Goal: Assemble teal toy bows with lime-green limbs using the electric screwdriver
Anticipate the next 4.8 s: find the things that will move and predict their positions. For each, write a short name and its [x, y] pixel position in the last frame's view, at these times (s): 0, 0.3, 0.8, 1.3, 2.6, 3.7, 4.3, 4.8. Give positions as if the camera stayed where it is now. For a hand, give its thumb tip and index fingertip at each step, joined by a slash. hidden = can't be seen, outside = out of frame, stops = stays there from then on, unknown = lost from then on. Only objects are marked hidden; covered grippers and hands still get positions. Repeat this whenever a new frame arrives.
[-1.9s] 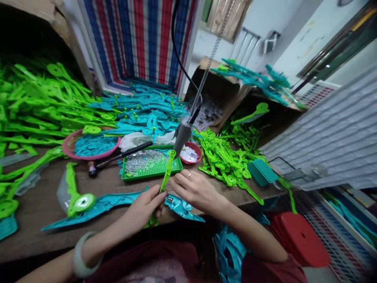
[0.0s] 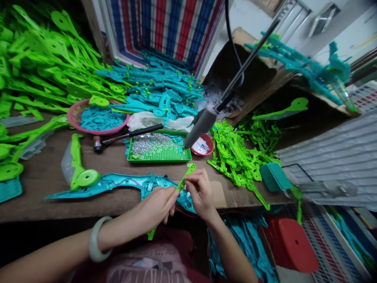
lime-green bow limb: [178, 189] [178, 188] [177, 188] [177, 188] [177, 189] [180, 188] [198, 182] [264, 179]
thin red and blue wire: hidden [185, 214] [185, 217] [184, 218] [184, 220] [185, 220] [206, 201] [223, 186]
left hand: [180, 191]/[174, 209] [179, 191]/[173, 208] [173, 198]/[172, 201] [170, 199]/[171, 202] [170, 200]/[173, 202] [173, 196]/[172, 202] [190, 189]/[189, 188] [204, 196]/[203, 198]
right hand: [187, 182]/[184, 181] [184, 185]/[182, 185] [183, 186]/[180, 183] [184, 186]/[179, 186] [183, 187]/[179, 190] [186, 188]/[182, 188] [205, 186]/[200, 181] [275, 183]/[271, 183]

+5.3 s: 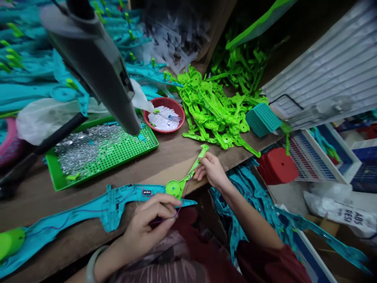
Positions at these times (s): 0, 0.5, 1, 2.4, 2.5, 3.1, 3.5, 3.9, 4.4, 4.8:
thin red and blue wire: [178, 203] [177, 193] [171, 188] [192, 191] [194, 191] [181, 183] [183, 181] [185, 183] [183, 183] [182, 182]
left hand: [169, 215]/[172, 223] [170, 208]/[166, 213] [158, 203]/[160, 201] [185, 192]/[181, 178] [190, 187]/[189, 178] [174, 197]/[172, 198] [177, 198]/[174, 203] [185, 198]/[185, 202] [181, 195]/[180, 202] [179, 195]/[178, 204]
right hand: [198, 157]/[201, 158] [193, 174]/[188, 170] [189, 177]/[184, 177] [193, 173]/[187, 174] [193, 173]/[190, 174] [189, 177]/[189, 179] [190, 178]/[187, 176] [190, 179]/[185, 177] [185, 178]/[184, 178] [185, 177]/[181, 176]

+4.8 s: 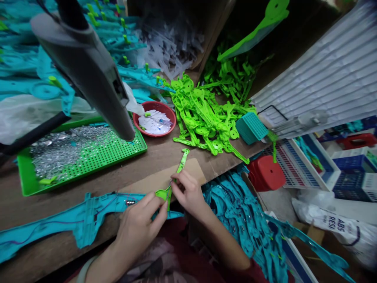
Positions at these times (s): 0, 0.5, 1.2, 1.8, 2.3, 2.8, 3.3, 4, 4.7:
lime-green bow limb: [176, 176] [175, 176] [173, 176] [171, 177] [170, 179] [171, 178] [172, 178] [165, 181] [167, 189]
left hand: [164, 202]/[163, 211] [160, 201]/[159, 210] [158, 198]/[160, 205] [158, 201]/[160, 207] [161, 215]/[160, 222] [163, 198]/[167, 193] [160, 196]/[164, 190] [158, 196]/[157, 197] [167, 190]/[169, 194]
right hand: [172, 183]/[169, 182] [174, 183]/[174, 186] [173, 185]/[170, 185] [171, 184]/[176, 187] [169, 187]/[175, 189] [174, 185]/[168, 186] [178, 181]/[171, 177] [171, 183]/[168, 182] [174, 182]/[175, 184]

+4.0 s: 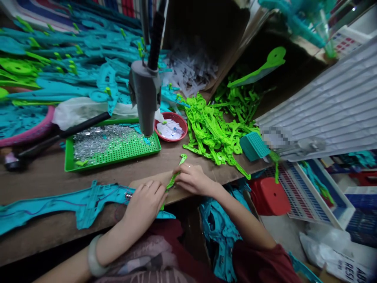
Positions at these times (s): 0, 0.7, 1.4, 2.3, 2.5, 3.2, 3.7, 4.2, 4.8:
lime-green bow limb: [173, 180] [176, 183] [175, 185] [169, 188] [168, 188] [169, 188] [169, 189] [171, 186] [170, 184]
thin red and blue wire: hidden [177, 179] [176, 172] hidden hidden hidden hidden hidden [131, 181]
left hand: [165, 192]/[163, 193] [176, 184]/[176, 189] [170, 179]/[171, 178] [166, 194]/[165, 188] [165, 193]/[163, 186] [168, 194]/[165, 190] [168, 193]/[165, 190] [167, 189]/[166, 187] [173, 189]/[171, 192]
right hand: [177, 182]/[175, 181] [182, 178]/[183, 180] [187, 174]/[184, 173] [174, 188]/[176, 190] [173, 184]/[174, 185] [169, 184]/[170, 185] [170, 185]/[171, 185] [170, 184]/[169, 182] [175, 184]/[172, 183]

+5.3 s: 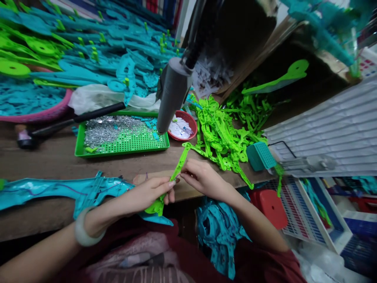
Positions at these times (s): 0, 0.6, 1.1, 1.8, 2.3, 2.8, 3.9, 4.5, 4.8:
thin red and blue wire: [144, 176] [142, 171] stops
left hand: [178, 183]/[173, 200] [170, 180]/[176, 171] [169, 180]/[176, 172] [166, 183]/[172, 172] [165, 183]/[171, 172] [167, 183]/[174, 176] [168, 180]/[171, 182] [167, 181]/[168, 184] [167, 182]/[168, 184]
right hand: [182, 175]/[181, 177] [179, 166]/[177, 163] [178, 165]/[177, 164] [177, 165]/[174, 164] [179, 165]/[177, 166] [181, 166]/[180, 164] [179, 167]/[176, 168] stops

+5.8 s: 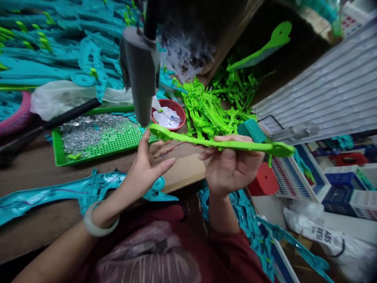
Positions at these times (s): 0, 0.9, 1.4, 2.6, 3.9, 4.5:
lime-green bow limb: [215, 143] [175, 172] [175, 168] [175, 169] [173, 171] [173, 172]
thin red and blue wire: [174, 146] [153, 187] [153, 184] [152, 183] [149, 179] [144, 179]
left hand: [171, 159]/[155, 127] [149, 191]/[151, 191] [150, 189]/[151, 190] [149, 185]/[147, 188] [143, 181]/[140, 187] [137, 184]/[136, 188]
right hand: [230, 147]/[236, 144] [185, 157]/[190, 157] [176, 178]/[165, 175] [167, 176]/[170, 179] [158, 190]/[154, 186] [158, 192]/[154, 187]

